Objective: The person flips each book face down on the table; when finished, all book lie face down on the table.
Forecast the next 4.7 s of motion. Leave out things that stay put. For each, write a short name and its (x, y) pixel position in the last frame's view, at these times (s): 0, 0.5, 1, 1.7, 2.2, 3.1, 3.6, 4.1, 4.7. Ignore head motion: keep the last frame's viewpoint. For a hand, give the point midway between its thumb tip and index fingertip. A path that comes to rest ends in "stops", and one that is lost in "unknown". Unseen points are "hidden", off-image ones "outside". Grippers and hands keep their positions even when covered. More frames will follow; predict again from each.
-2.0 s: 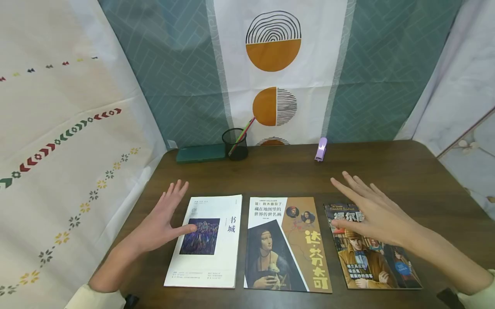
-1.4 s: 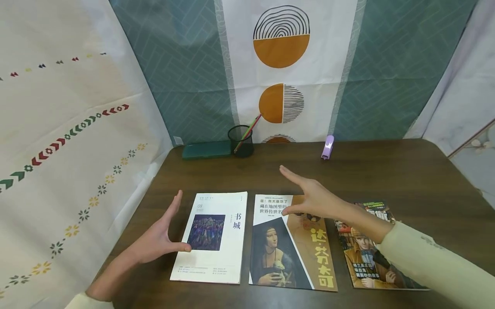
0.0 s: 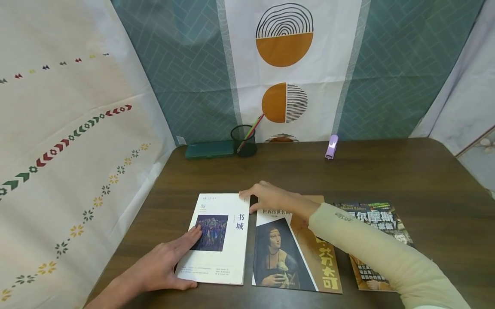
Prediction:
white book with pale green back cover: (216, 235) (215, 234) (213, 221) (211, 197) (210, 184) (210, 172) (213, 185) (221, 196) (221, 208)
left hand: (199, 258) (198, 258) (191, 234) (181, 192) (178, 182) (164, 180) (166, 201) (180, 220) (194, 243)
right hand: (241, 204) (241, 204) (241, 206) (241, 201) (243, 191) (259, 174) (258, 161) (248, 157) (237, 163)

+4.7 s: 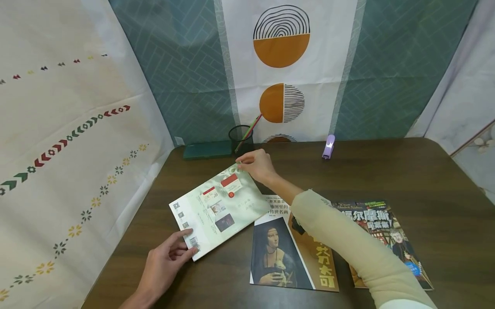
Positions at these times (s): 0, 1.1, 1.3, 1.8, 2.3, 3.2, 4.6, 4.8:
white book with pale green back cover: (220, 208) (219, 216) (219, 217) (219, 218) (219, 218) (219, 217) (215, 227) (215, 229)
left hand: (192, 242) (194, 250) (193, 251) (183, 231) (186, 220) (189, 228) (183, 254) (184, 260)
right hand: (235, 163) (233, 177) (233, 178) (240, 188) (245, 201) (250, 203) (239, 197) (239, 198)

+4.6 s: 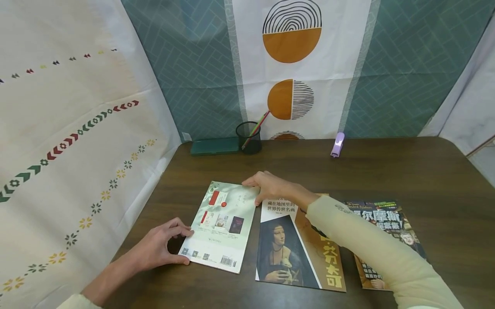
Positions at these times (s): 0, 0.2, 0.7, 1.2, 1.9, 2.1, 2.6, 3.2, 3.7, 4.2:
left hand: (190, 249) (190, 255) (190, 257) (190, 258) (185, 233) (183, 214) (221, 199) (262, 233) (269, 258) (269, 263)
right hand: (245, 194) (245, 195) (244, 195) (245, 194) (261, 186) (277, 183) (310, 190) (321, 201) stops

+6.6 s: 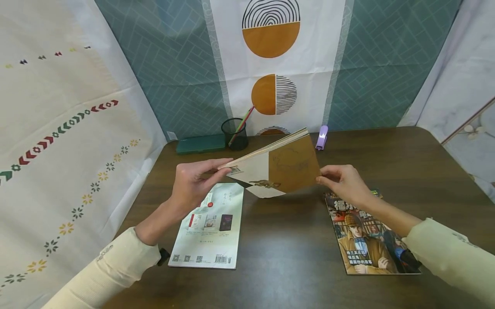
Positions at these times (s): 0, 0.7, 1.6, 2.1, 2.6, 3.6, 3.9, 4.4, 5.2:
brown and white Da Vinci book: (275, 167) (273, 164) (276, 171) (281, 191) (281, 207) (280, 214) stops
left hand: (228, 167) (222, 163) (228, 199) (243, 229) (251, 245) (256, 253) (257, 256) (245, 237) (232, 210)
right hand: (315, 180) (321, 174) (320, 141) (302, 143) (292, 156) (286, 163) (284, 166) (287, 179) (320, 212)

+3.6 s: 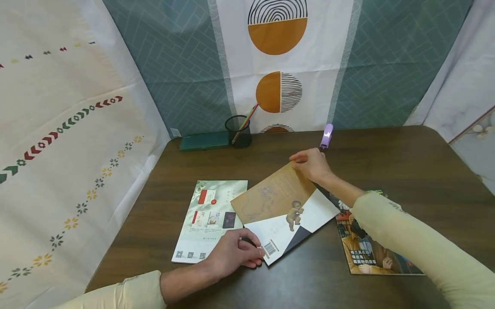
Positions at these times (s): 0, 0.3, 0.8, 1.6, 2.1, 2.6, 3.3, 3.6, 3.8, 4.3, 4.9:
brown and white Da Vinci book: (285, 213) (284, 214) (284, 215) (284, 215) (284, 215) (283, 219) (283, 221) (283, 221) (284, 222) (288, 224) (289, 225)
left hand: (260, 251) (261, 255) (249, 235) (236, 208) (240, 209) (239, 221) (242, 231) (244, 236) (246, 241) (250, 252) (251, 256)
right hand: (290, 162) (288, 164) (291, 178) (324, 211) (325, 212) (327, 204) (323, 198) (319, 195) (318, 194) (315, 191) (313, 192)

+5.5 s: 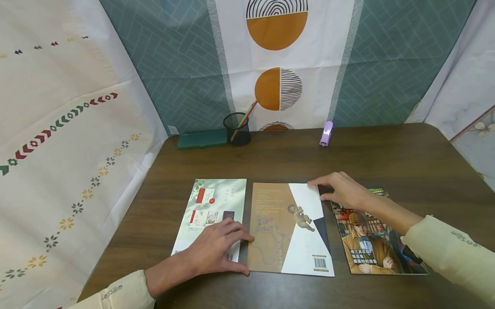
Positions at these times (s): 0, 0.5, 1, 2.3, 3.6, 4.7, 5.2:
dark Sherlock Holmes book: (374, 229) (374, 229) (374, 229) (375, 230) (391, 217) (373, 175) (368, 175)
left hand: (250, 258) (253, 230) (299, 209) (359, 258) (363, 213) (342, 172) (331, 166)
right hand: (312, 192) (325, 181) (357, 186) (378, 192) (381, 195) (388, 189) (388, 190)

